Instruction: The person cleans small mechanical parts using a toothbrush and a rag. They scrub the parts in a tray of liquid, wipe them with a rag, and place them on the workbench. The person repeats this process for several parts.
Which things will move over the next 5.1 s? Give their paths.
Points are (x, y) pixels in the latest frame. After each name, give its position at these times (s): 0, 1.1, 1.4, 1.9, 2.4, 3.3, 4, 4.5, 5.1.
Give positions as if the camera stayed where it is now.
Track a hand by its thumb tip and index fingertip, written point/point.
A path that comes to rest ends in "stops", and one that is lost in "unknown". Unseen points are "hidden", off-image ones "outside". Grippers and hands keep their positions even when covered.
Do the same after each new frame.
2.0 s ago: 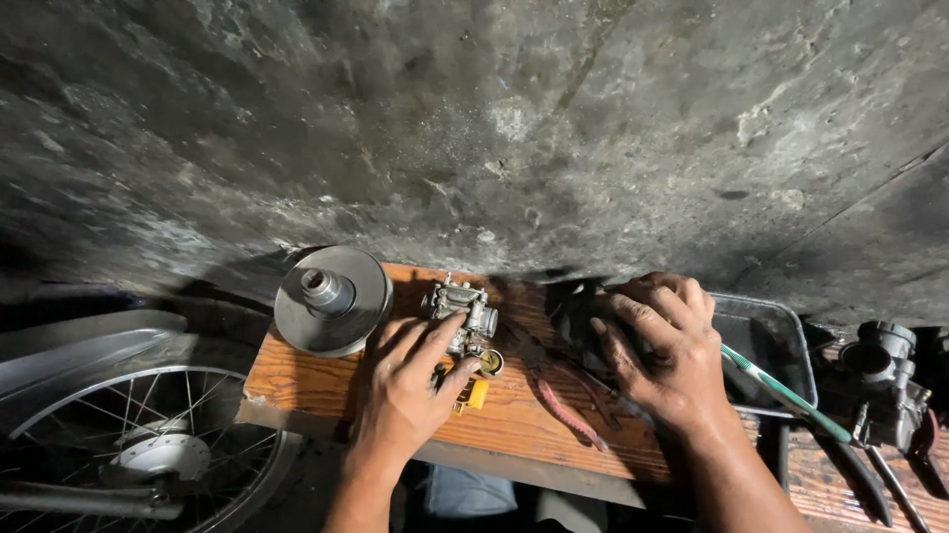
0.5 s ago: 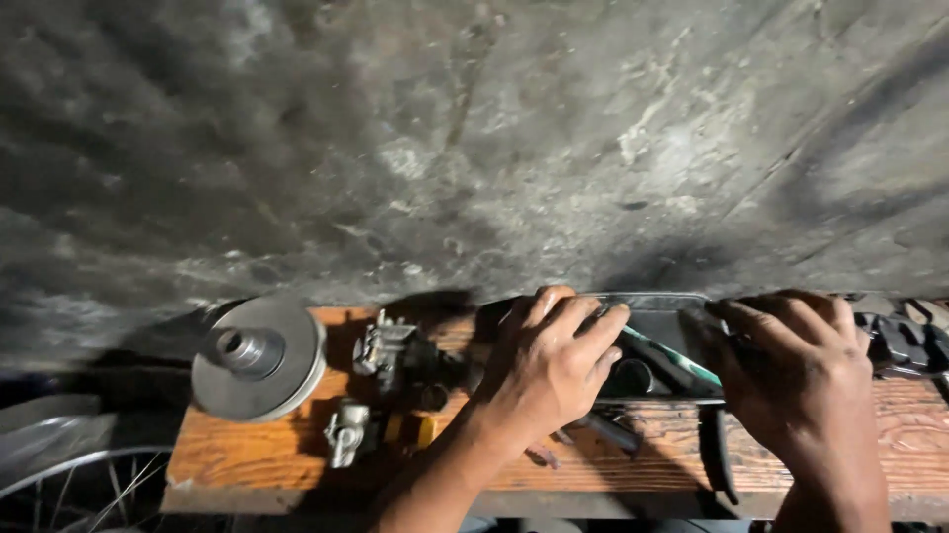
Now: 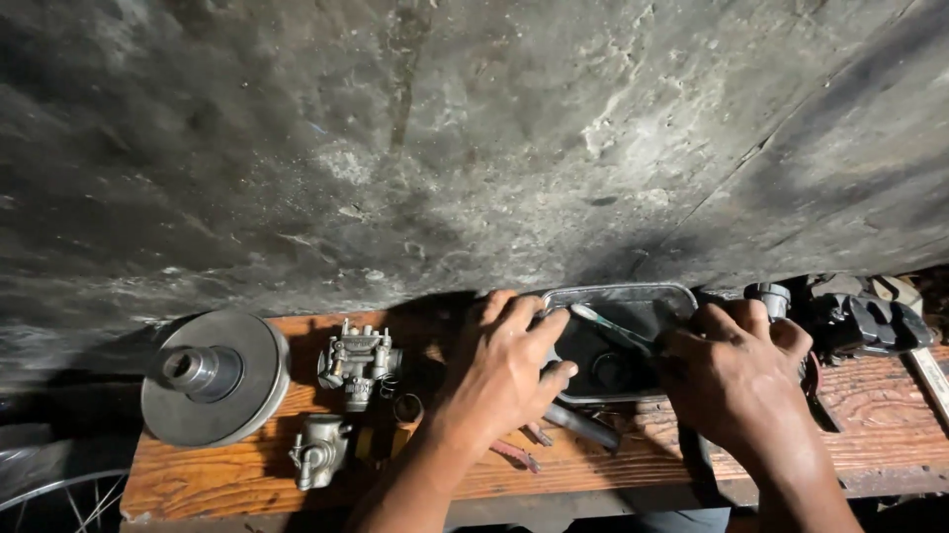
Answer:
green and white toothbrush: (663, 354) (679, 342) (686, 336) (687, 345) (683, 358) (706, 373) (709, 383) (696, 394) (701, 385)
small round metal carburetor cap: (609, 369) (609, 369) hidden hidden hidden hidden (620, 348) (613, 320) (609, 327)
left hand: (572, 371)/(565, 314) (532, 300)/(537, 289) (587, 358)/(601, 383) (574, 351)/(602, 369) (582, 341)/(599, 360) (589, 314)/(600, 319) (627, 363)/(628, 318) (617, 336)/(615, 293) (623, 345)/(614, 292)
right hand: (661, 368)/(661, 361) (685, 356)/(674, 331) (696, 357)/(694, 344) (699, 363)/(696, 358) (695, 376)/(675, 331) (714, 387)/(717, 368) (708, 395)/(717, 372) (697, 408)/(700, 391) (703, 402)/(701, 389)

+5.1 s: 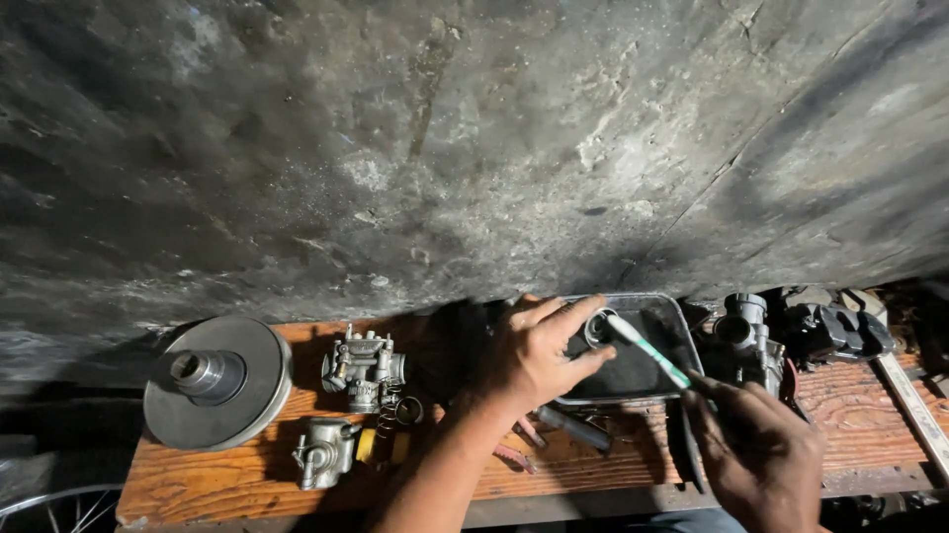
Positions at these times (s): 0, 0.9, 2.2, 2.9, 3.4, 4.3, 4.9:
green and white toothbrush: (687, 385) (690, 342) (653, 396) (682, 391) (699, 376) (672, 398) (663, 396)
left hand: (613, 347)/(604, 297) (603, 368)/(607, 309) (597, 343)/(600, 292) (596, 357)/(605, 303) (602, 357)/(604, 302) (582, 332)/(602, 301) (588, 338)/(595, 296)
right hand: (688, 400)/(686, 389) (706, 371)/(693, 334) (655, 407)/(653, 382) (691, 409)/(684, 381) (709, 386)/(705, 366) (677, 414)/(676, 388) (666, 409)/(665, 394)

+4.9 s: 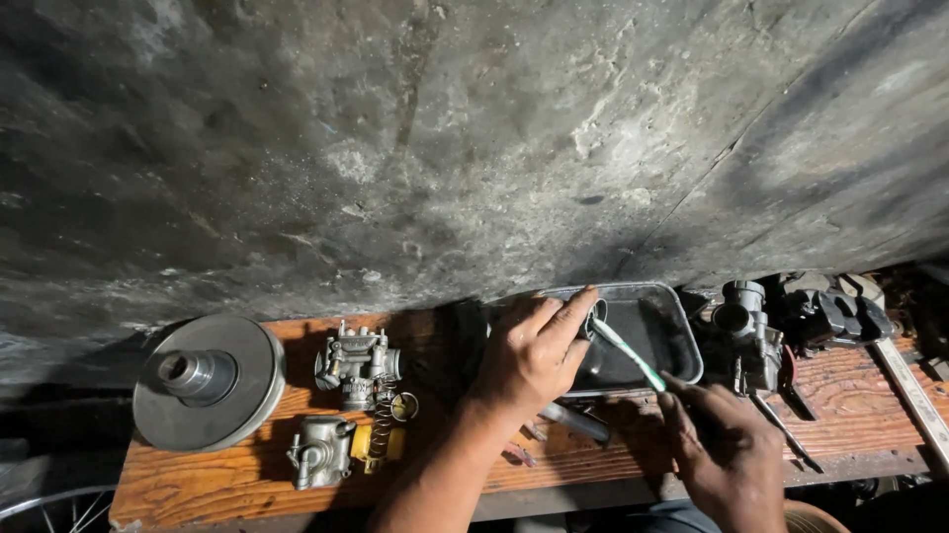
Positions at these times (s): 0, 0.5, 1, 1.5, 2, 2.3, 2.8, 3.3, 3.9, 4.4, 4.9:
green and white toothbrush: (661, 388) (699, 365) (666, 374) (711, 378) (700, 374) (686, 372) (669, 384) (665, 382) (664, 383) (682, 378) (670, 388)
left hand: (584, 331)/(591, 289) (595, 341)/(589, 291) (608, 344)/(586, 288) (618, 343)/(605, 286) (617, 344)/(601, 289) (598, 348)/(602, 297) (609, 345)/(608, 299) (609, 347)/(604, 298) (607, 347)/(597, 297) (600, 349)/(589, 293) (575, 330)/(574, 277)
right hand: (664, 401)/(663, 386) (699, 377)/(709, 352) (676, 389)/(662, 377) (714, 390)/(719, 361) (705, 376)/(709, 360) (689, 377)/(695, 355) (666, 391)/(673, 368) (665, 390)/(669, 369) (665, 385)/(671, 368) (683, 378)/(688, 365) (670, 393)/(675, 376)

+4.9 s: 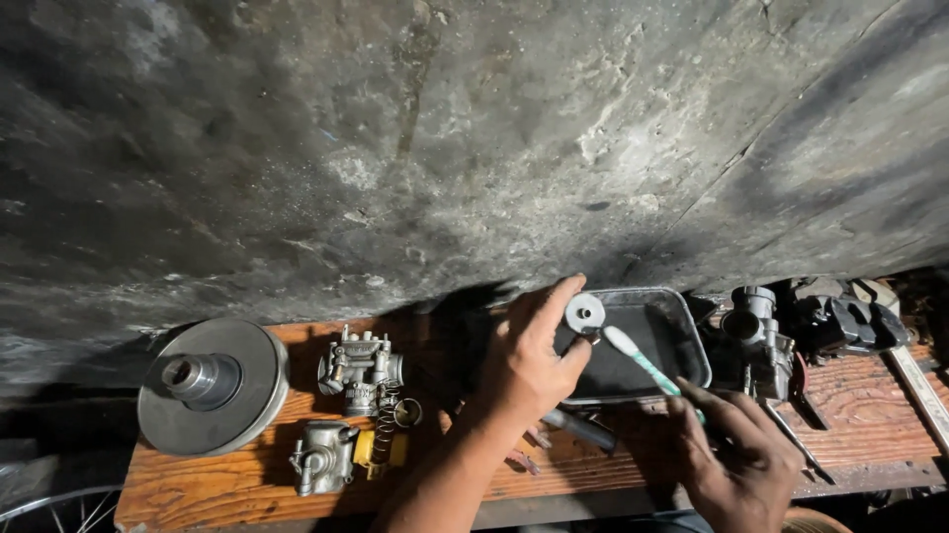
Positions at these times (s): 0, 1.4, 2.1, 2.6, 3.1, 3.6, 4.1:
small round metal carburetor cap: (584, 312) (601, 320) (605, 325) (601, 326) (603, 334) (604, 330) (595, 321)
left hand: (580, 334)/(580, 281) (611, 344)/(588, 286) (614, 355)/(609, 297) (607, 347)/(607, 295) (605, 349)/(610, 310) (603, 347)/(606, 309) (607, 343)/(598, 299)

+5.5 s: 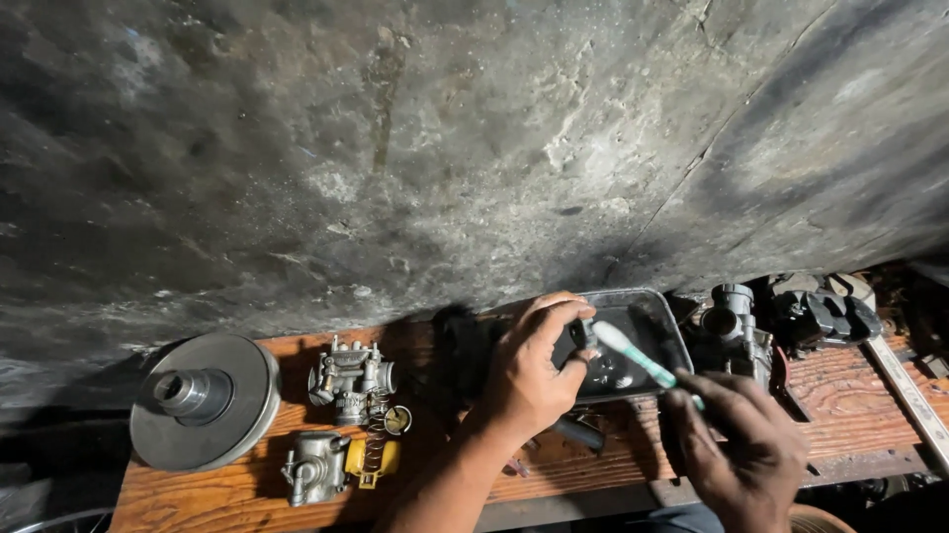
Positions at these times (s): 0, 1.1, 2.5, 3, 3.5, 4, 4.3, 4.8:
green and white toothbrush: (675, 385) (679, 380) (630, 364) (667, 387) stops
small round metal carburetor cap: (584, 335) (581, 334) (502, 327) (460, 358) (479, 368) (498, 379) (510, 385) (511, 395)
dirty gray rag: (469, 346) (469, 346) (469, 346) (495, 368) (478, 382) (515, 385) (521, 388) (510, 424)
left hand: (582, 348)/(589, 311) (573, 348)/(587, 301) (522, 340)/(486, 311) (481, 371)/(449, 340) (500, 382)/(462, 344) (524, 407)/(477, 357) (523, 414)/(483, 366) (504, 414)/(469, 362)
right hand: (677, 392)/(684, 374) (682, 384)/(685, 371) (638, 372)/(623, 343) (497, 376)/(475, 338) (499, 392)/(501, 344) (539, 372)/(542, 348) (544, 361)/(541, 339) (535, 410)/(521, 366)

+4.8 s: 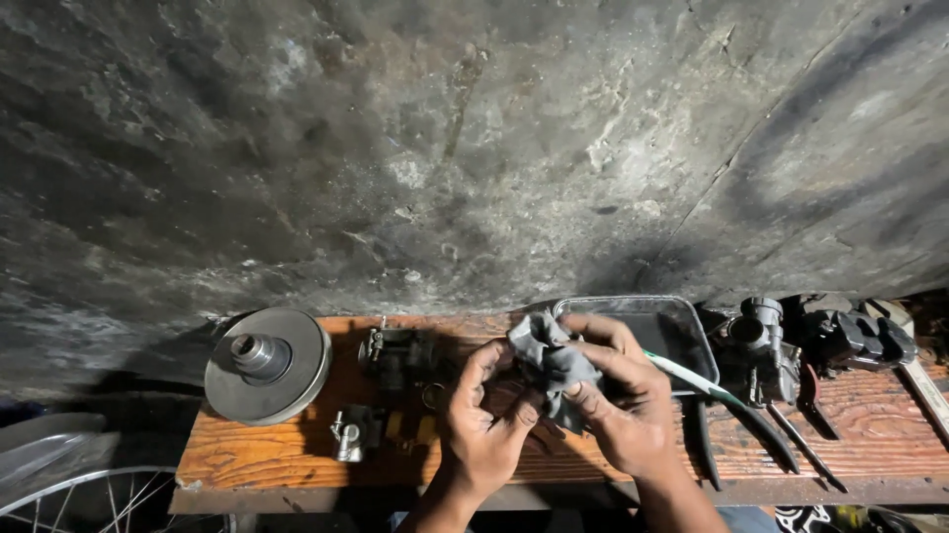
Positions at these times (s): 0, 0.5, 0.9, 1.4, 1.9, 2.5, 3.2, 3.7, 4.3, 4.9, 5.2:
small round metal carburetor cap: (546, 373) (546, 382) (539, 375) (530, 367) hidden hidden hidden (528, 375) (526, 370) (531, 379) (526, 383)
dirty gray rag: (553, 367) (566, 355) (558, 367) (579, 365) (546, 397) (562, 396) (571, 385) (559, 415) (552, 433) (538, 423) (554, 412)
left hand: (538, 393)/(508, 346) (533, 399)/(522, 347) (529, 386)/(509, 343) (532, 393)/(506, 356) (524, 409)/(520, 359) (552, 416)/(526, 367) (558, 425)/(530, 374) (529, 404)/(502, 351) (519, 395)/(502, 346) (516, 403)/(507, 355) (510, 402)/(502, 349)
right hand: (569, 386)/(557, 348) (578, 360)/(584, 334) (580, 402)/(575, 355) (600, 384)/(599, 347) (586, 436)/(544, 403) (583, 442)/(548, 403) (601, 412)/(589, 394) (585, 447)/(561, 417) (581, 476)/(551, 439) (559, 460)/(535, 419) (576, 437)/(553, 391)

